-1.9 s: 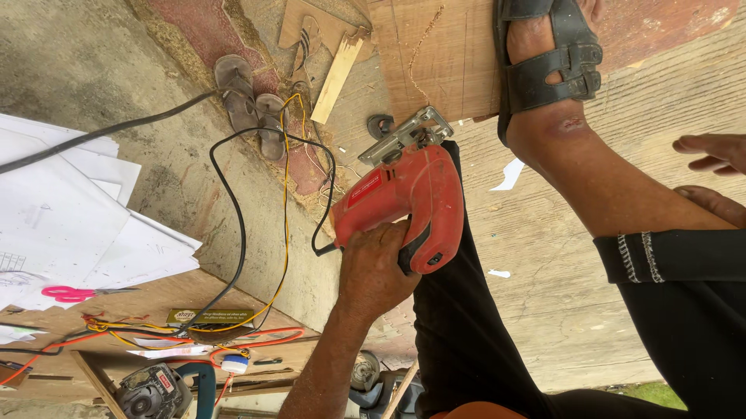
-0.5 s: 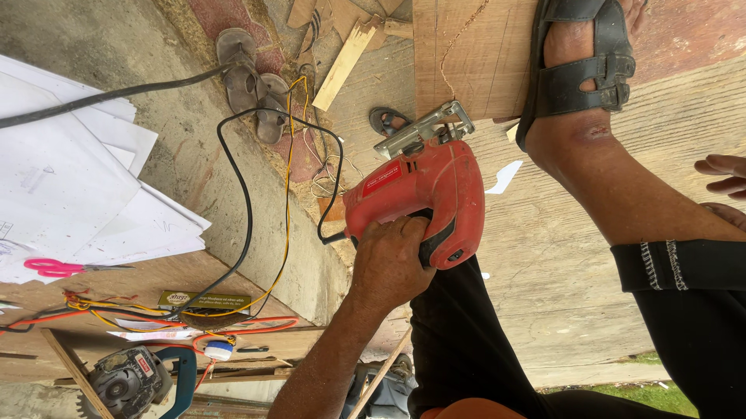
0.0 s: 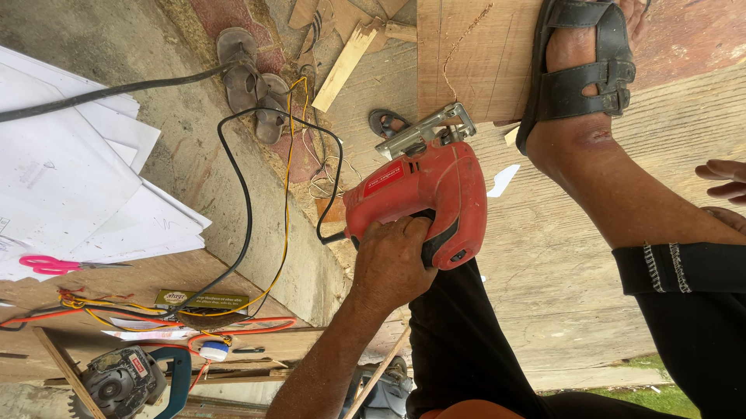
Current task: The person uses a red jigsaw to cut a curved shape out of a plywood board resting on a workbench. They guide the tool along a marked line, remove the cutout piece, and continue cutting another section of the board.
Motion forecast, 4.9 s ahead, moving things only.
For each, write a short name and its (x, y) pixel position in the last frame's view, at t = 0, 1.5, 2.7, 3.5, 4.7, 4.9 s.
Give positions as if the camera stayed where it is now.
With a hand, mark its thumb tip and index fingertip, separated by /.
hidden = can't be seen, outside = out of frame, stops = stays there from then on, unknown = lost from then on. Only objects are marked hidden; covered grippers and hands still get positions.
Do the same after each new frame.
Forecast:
red jigsaw: (431, 192) (440, 191) (450, 189) (454, 186) (460, 180) (463, 179)
left hand: (438, 259)/(428, 233) (448, 260)/(436, 229) (464, 255)/(449, 232) (466, 256)/(455, 228) (469, 254)/(459, 224) (471, 252)/(461, 226)

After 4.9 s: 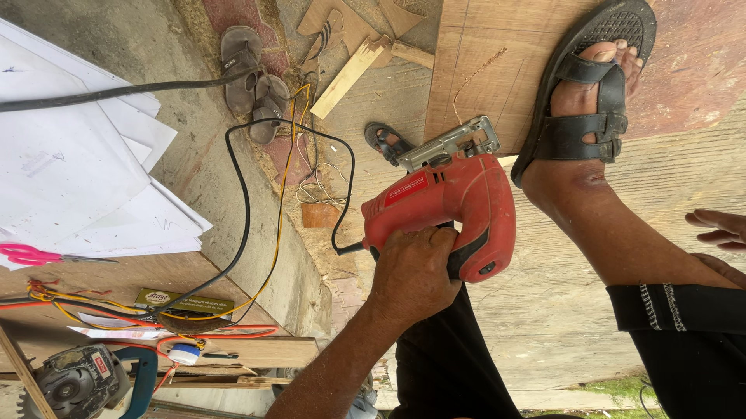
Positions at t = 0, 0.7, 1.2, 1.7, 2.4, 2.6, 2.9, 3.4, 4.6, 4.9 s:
red jigsaw: (457, 203) (465, 202) (478, 202) (493, 199) (505, 193) (507, 191) (515, 187) (525, 180) (545, 164) (546, 160)
left hand: (459, 274)/(452, 248) (480, 271)/(463, 252) (502, 267)/(478, 249) (527, 260)/(498, 246) (554, 257)/(518, 244) (560, 253)/(523, 242) (577, 250)/(535, 241) (614, 269)/(549, 241) (623, 245)/(578, 217) (630, 238)/(582, 214)

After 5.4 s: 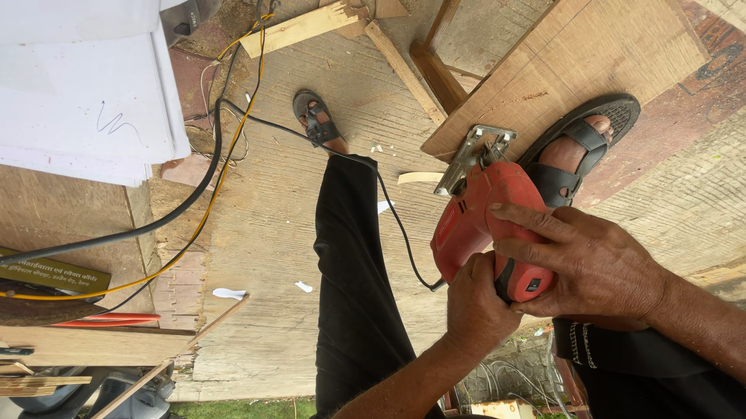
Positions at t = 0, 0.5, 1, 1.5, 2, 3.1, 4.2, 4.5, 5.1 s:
red jigsaw: (492, 211) (492, 207) (493, 204) (493, 201) (493, 199) (493, 192) (482, 185) (471, 181) (462, 174)
left hand: (529, 288)/(501, 260) (534, 283)/(504, 256) (541, 282)/(505, 254) (542, 289)/(505, 257) (543, 288)/(506, 251) (538, 282)/(507, 243) (486, 274)/(481, 231) (473, 270)/(472, 228) (451, 265)/(456, 225)
right hand: (525, 313)/(491, 239) (526, 306)/(494, 237) (527, 305)/(498, 234) (529, 301)/(497, 231) (531, 302)/(499, 229) (535, 297)/(520, 221) (501, 292)/(517, 207) (492, 290)/(509, 204) (478, 288)/(500, 199)

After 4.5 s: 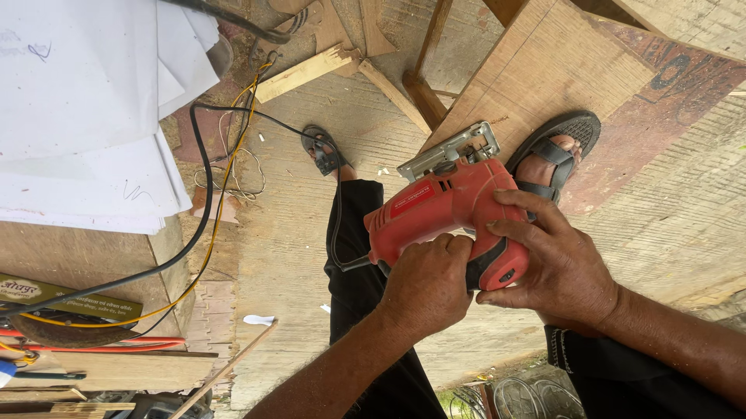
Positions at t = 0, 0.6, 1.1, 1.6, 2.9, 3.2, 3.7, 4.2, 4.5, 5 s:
red jigsaw: (457, 206) (447, 201) (439, 196) (436, 193) (437, 190) (435, 188) (431, 184) stops
left hand: (468, 288)/(464, 248) (446, 284)/(448, 247) (426, 277)/(435, 241) (416, 274)/(428, 234) (424, 276)/(427, 237) (421, 276)/(424, 239) (408, 268)/(418, 234) (408, 272)/(416, 233) (414, 269)/(421, 235) (413, 267)/(418, 238)
right hand: (483, 306)/(490, 226) (469, 306)/(480, 221) (455, 303)/(469, 217) (447, 304)/(461, 213) (448, 298)/(466, 212) (449, 299)/(464, 210) (444, 297)/(462, 212) (445, 299)/(459, 213) (448, 297)/(466, 209) (547, 122)/(570, 69)

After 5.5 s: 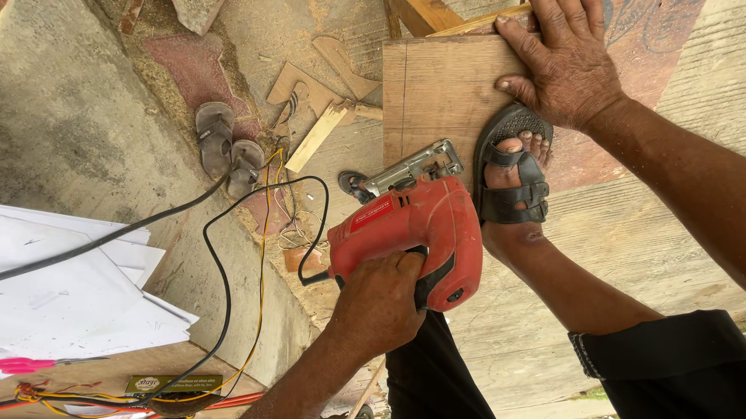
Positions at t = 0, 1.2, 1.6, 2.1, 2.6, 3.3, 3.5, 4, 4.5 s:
red jigsaw: (417, 220) (427, 218) (427, 218) (433, 218) (438, 217) (433, 218) (428, 219) (414, 218) (410, 210)
marked plywood board: (462, 108) (459, 107) (460, 106) (460, 105) (462, 105) (462, 104) (462, 102) (456, 111) (446, 120)
left hand: (425, 307)/(420, 267) (434, 303)/(427, 275) (433, 306)/(427, 273) (442, 307)/(434, 274) (448, 307)/(440, 276) (442, 305)/(434, 265) (436, 298)/(429, 260) (421, 279)/(413, 245) (412, 272)/(406, 240)
right hand: (496, 88)/(507, 27) (495, 89)/(504, 31) (494, 92)/(500, 30) (495, 93)/(499, 31) (499, 92)/(504, 30) (500, 88)/(506, 25) (499, 82)/(505, 18) (472, 74)/outside unknown

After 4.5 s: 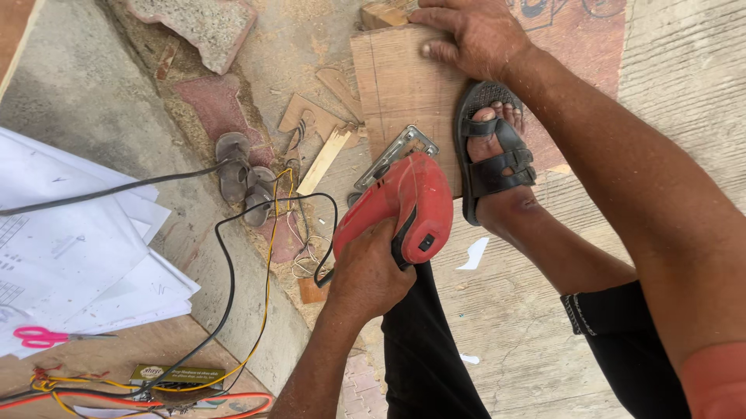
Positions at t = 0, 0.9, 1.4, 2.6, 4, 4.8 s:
red jigsaw: (402, 201) (400, 219) (401, 228) (409, 226) (420, 213) (423, 208)
marked plywood board: (428, 111) (413, 127) (409, 138) (409, 137) (416, 128) (419, 127)
left hand: (408, 262)/(400, 231) (414, 280)/(398, 250) (413, 296)/(395, 262) (426, 294)/(407, 264) (433, 292)/(423, 267) (435, 290)/(425, 256)

